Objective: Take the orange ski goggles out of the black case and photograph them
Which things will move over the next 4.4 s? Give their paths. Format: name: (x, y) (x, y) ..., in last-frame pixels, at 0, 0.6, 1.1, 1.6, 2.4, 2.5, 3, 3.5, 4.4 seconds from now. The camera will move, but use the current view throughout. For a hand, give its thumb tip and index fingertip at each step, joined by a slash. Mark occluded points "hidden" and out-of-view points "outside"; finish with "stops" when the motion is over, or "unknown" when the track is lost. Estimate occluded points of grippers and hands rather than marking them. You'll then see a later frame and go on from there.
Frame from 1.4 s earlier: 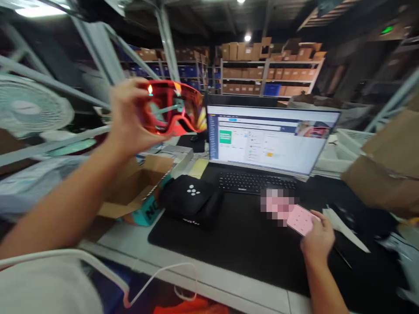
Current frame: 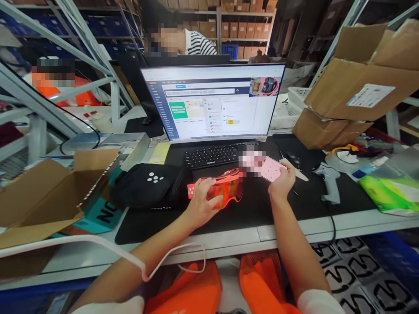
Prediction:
smartphone: (264, 166) (260, 168) (244, 161) (201, 145) (206, 145) (211, 151) (242, 210) (257, 239) (280, 259)
left hand: (220, 200)/(222, 198) (218, 215)/(219, 200) (221, 178)/(215, 159) (190, 140)/(198, 135) (200, 150)/(196, 133) (202, 155)/(202, 138) (224, 232)/(218, 188) (239, 265)/(228, 223) (253, 289)/(243, 242)
right hand: (281, 168)/(281, 164) (277, 169)/(277, 165) (265, 160)/(265, 156) (222, 151)/(223, 144) (231, 146)/(230, 145) (236, 147)/(233, 146) (272, 189)/(259, 192) (284, 240)/(282, 211) (307, 259)/(306, 224)

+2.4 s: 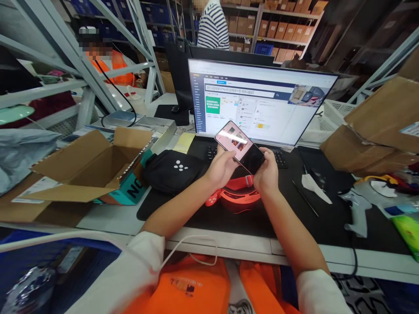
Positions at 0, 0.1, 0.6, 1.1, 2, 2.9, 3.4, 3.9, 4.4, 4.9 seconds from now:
smartphone: (240, 147) (244, 154) (265, 220) (276, 254) (299, 282) (306, 289) (306, 290) (308, 292) (308, 291) (299, 275)
left hand: (238, 152)/(234, 134) (241, 157)/(240, 140) (244, 238)/(243, 192) (253, 275)/(247, 229) (265, 304)/(263, 253) (272, 311)/(272, 262) (273, 313)/(272, 263) (273, 313)/(273, 262) outside/(272, 261) (272, 302)/(270, 245)
right hand: (265, 153)/(262, 152) (269, 155)/(264, 153) (302, 207)/(287, 206) (307, 264)/(307, 232) (332, 292)/(334, 254) (338, 293)/(338, 258) (337, 292)/(338, 258) (343, 298)/(341, 261) (342, 298)/(341, 263) (339, 273)/(324, 248)

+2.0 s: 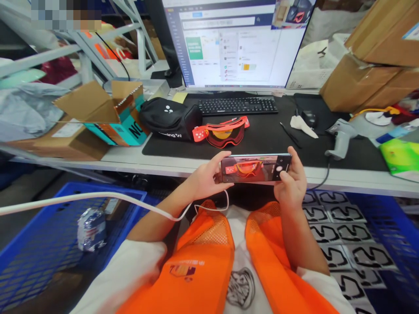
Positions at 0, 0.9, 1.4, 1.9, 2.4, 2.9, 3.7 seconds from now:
smartphone: (255, 169) (259, 171) (259, 172) (260, 172) (260, 172) (258, 168) (257, 125)
left hand: (229, 185)/(229, 154) (232, 187)/(234, 156) (233, 187)/(234, 157) (233, 187)/(235, 156) (233, 188)/(234, 157) (234, 184)/(235, 149) (246, 110)/(257, 113)
right hand: (278, 170)/(287, 149) (282, 169)/(291, 151) (282, 169)/(291, 152) (284, 170)/(292, 152) (285, 171)/(291, 153) (291, 162)/(284, 152) (264, 133)/(261, 131)

